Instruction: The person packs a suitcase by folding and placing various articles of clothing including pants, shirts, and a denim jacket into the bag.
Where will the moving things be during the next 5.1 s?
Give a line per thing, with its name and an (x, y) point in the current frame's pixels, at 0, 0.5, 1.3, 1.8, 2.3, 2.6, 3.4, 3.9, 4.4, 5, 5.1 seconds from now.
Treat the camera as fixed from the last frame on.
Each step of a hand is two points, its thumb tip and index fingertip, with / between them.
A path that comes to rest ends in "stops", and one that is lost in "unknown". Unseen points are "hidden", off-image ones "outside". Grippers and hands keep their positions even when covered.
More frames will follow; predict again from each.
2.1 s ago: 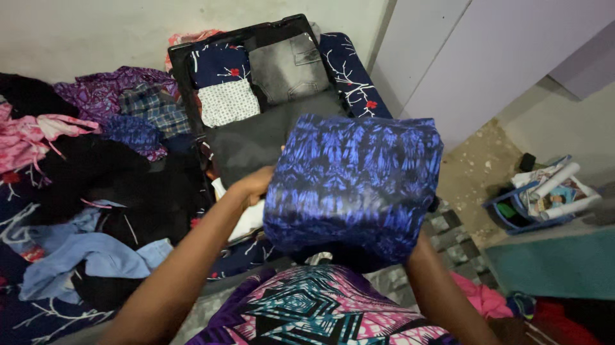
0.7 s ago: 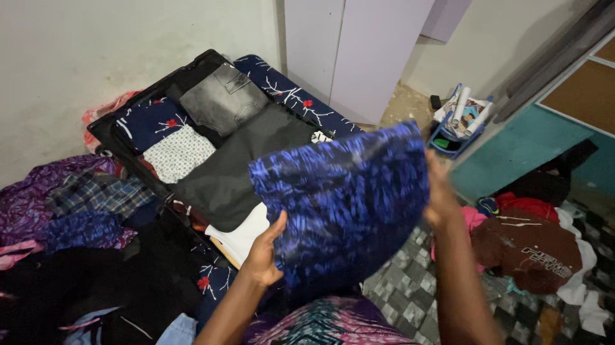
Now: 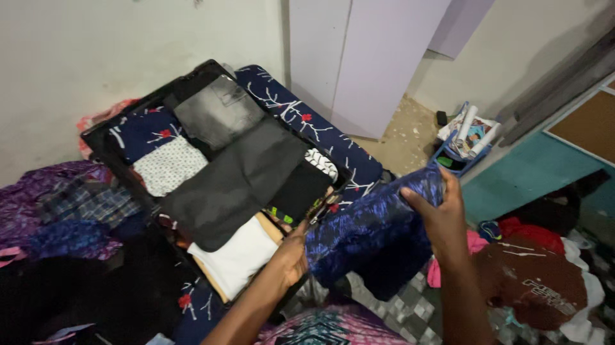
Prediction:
blue and black patterned folded garment: (375, 230) (390, 179) (318, 197) (251, 241) (266, 220) (299, 248) (257, 230) (284, 249) (213, 270) (231, 288) (237, 283)
left hand: (311, 227)/(331, 226) (341, 202)/(337, 185) (244, 216)/(239, 206) (146, 255)/(216, 227) (173, 248)/(235, 222) (200, 252)/(257, 239) (245, 220)/(255, 212) (242, 238)/(272, 216) (152, 281)/(201, 244) (166, 295)/(179, 295) (178, 291)/(184, 290)
right hand: (405, 192)/(437, 163) (429, 170)/(437, 125) (351, 117)/(351, 114) (273, 147)/(290, 129) (331, 245)/(293, 238) (315, 233)/(277, 223) (234, 210)/(248, 171) (237, 201)/(232, 167) (261, 219)/(257, 220) (252, 245)/(258, 243) (254, 241)/(263, 236)

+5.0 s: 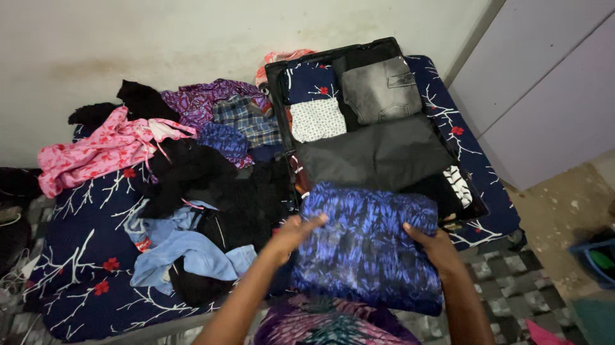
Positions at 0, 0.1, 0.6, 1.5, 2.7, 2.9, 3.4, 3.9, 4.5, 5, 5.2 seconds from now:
blue and black patterned folded garment: (367, 247) (368, 244) (349, 191) (321, 105) (319, 92) (318, 95) (321, 105) stops
left hand: (321, 219)/(323, 225) (325, 222)/(324, 223) (298, 193)/(299, 201) (297, 126)/(288, 121) (323, 127)/(306, 108) (309, 132)/(300, 118) (302, 176)/(293, 172) (278, 232)/(273, 224) (229, 123)/(247, 132) (183, 238)/(173, 259) (173, 246)/(162, 267)
right hand: (407, 225)/(405, 225) (404, 222)/(406, 222) (377, 173)/(381, 160) (348, 105)/(343, 98) (314, 117)/(317, 103) (315, 118)/(318, 104) (325, 153)/(333, 139) (333, 225)/(339, 205) (275, 249)/(270, 260) (205, 211)/(195, 232) (75, 275)/(66, 301)

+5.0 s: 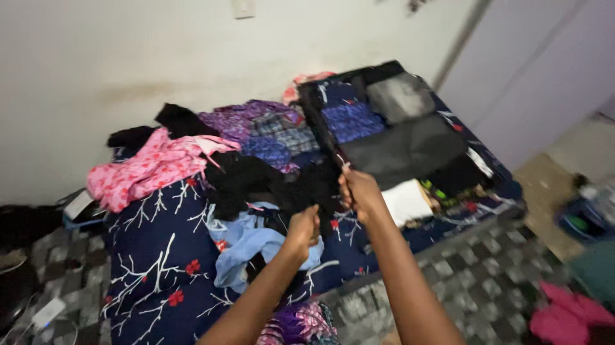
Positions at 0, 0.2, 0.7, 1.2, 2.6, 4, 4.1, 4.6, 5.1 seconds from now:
light blue denim jacket with printed back: (250, 241) (250, 241) (250, 241) (250, 241) (250, 241) (250, 241) (250, 241) (250, 241) (263, 243)
left hand: (316, 205)/(314, 220) (297, 219)/(295, 236) (200, 235)/(191, 258) (90, 344)/(109, 301) (275, 195)/(254, 161) (284, 222)/(270, 194) (285, 217)/(272, 190) (276, 193)/(257, 169) (258, 266)/(241, 251)
right hand: (347, 171)/(344, 186) (307, 201)/(304, 220) (224, 247)/(215, 267) (235, 298)/(251, 265) (262, 250)/(293, 216) (282, 215)/(301, 189) (281, 225)/(300, 202) (292, 253)/(301, 238) (282, 248)/(292, 240)

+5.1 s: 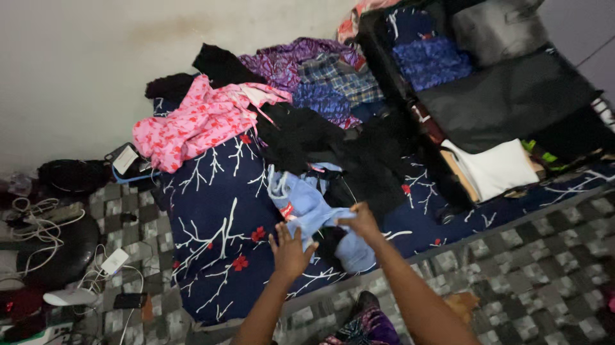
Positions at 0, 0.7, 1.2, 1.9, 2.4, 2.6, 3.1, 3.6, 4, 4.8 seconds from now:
light blue denim jacket with printed back: (317, 216) (242, 98) (341, 108) (498, 142) (490, 140) (548, 105) outside outside outside outside
left hand: (318, 244)/(296, 226) (301, 237)/(260, 193) (250, 155)/(240, 148) outside outside (549, 5)/outside (513, 44)/(502, 38) outside outside outside
right hand: (340, 223)/(350, 215) outside outside outside outside outside outside outside outside outside

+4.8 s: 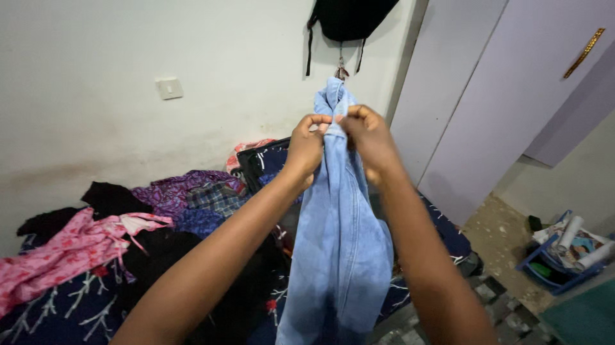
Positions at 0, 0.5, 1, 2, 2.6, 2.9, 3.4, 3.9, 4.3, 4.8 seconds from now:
light blue denim jacket with printed back: (338, 225) (247, 197) (232, 258) (372, 302) (282, 297) (262, 315) (310, 267) (352, 264) (321, 267) (348, 301)
left hand: (328, 121)/(332, 119) (248, 152)/(260, 151) (221, 211)/(227, 206) (292, 320)/(284, 309) (208, 280)/(210, 266) (213, 278)/(217, 277) (297, 286)/(321, 295) (306, 261)/(342, 270) (298, 264)/(315, 267) (290, 267)/(315, 278)
right hand: (339, 117)/(340, 119) (282, 154)/(298, 131) (251, 216)/(256, 195) (397, 298)/(406, 282) (337, 301)/(342, 282) (303, 317)/(307, 299) (298, 237)/(299, 219) (332, 208)/(345, 203) (374, 251)/(380, 253) (302, 332)/(291, 342)

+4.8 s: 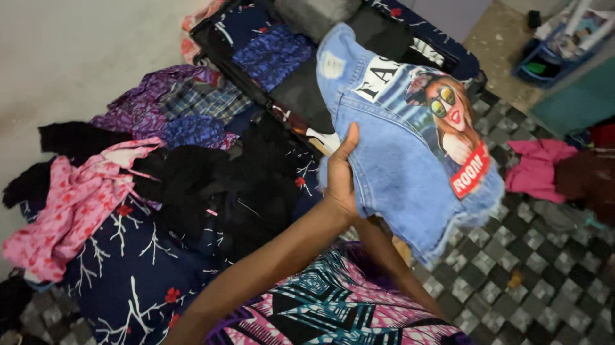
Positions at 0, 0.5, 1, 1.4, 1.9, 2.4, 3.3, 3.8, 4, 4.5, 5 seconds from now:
light blue denim jacket with printed back: (408, 144) (403, 135) (419, 90) (402, 99) (342, 144) (386, 169) (426, 131) (462, 113) (449, 116) (394, 117) (415, 130)
left hand: (353, 128)/(385, 132) (377, 134)/(399, 134) (429, 90)/(448, 89) (409, 95)/(421, 85) (330, 160)/(336, 146) (278, 187)/(268, 184) (388, 139)/(405, 136) (421, 120)/(432, 113) (423, 120)/(433, 115) (393, 121)/(405, 122) (376, 136)/(385, 141)
right hand: (354, 181)/(345, 191) (342, 178)/(330, 185) (401, 169)/(387, 176) (395, 186)/(387, 197) (377, 147)/(360, 148) (389, 161)/(371, 159) (488, 113)/(467, 116) (467, 108)/(494, 59) (419, 115)/(428, 80) (439, 98)/(438, 100) (452, 136)/(436, 139)

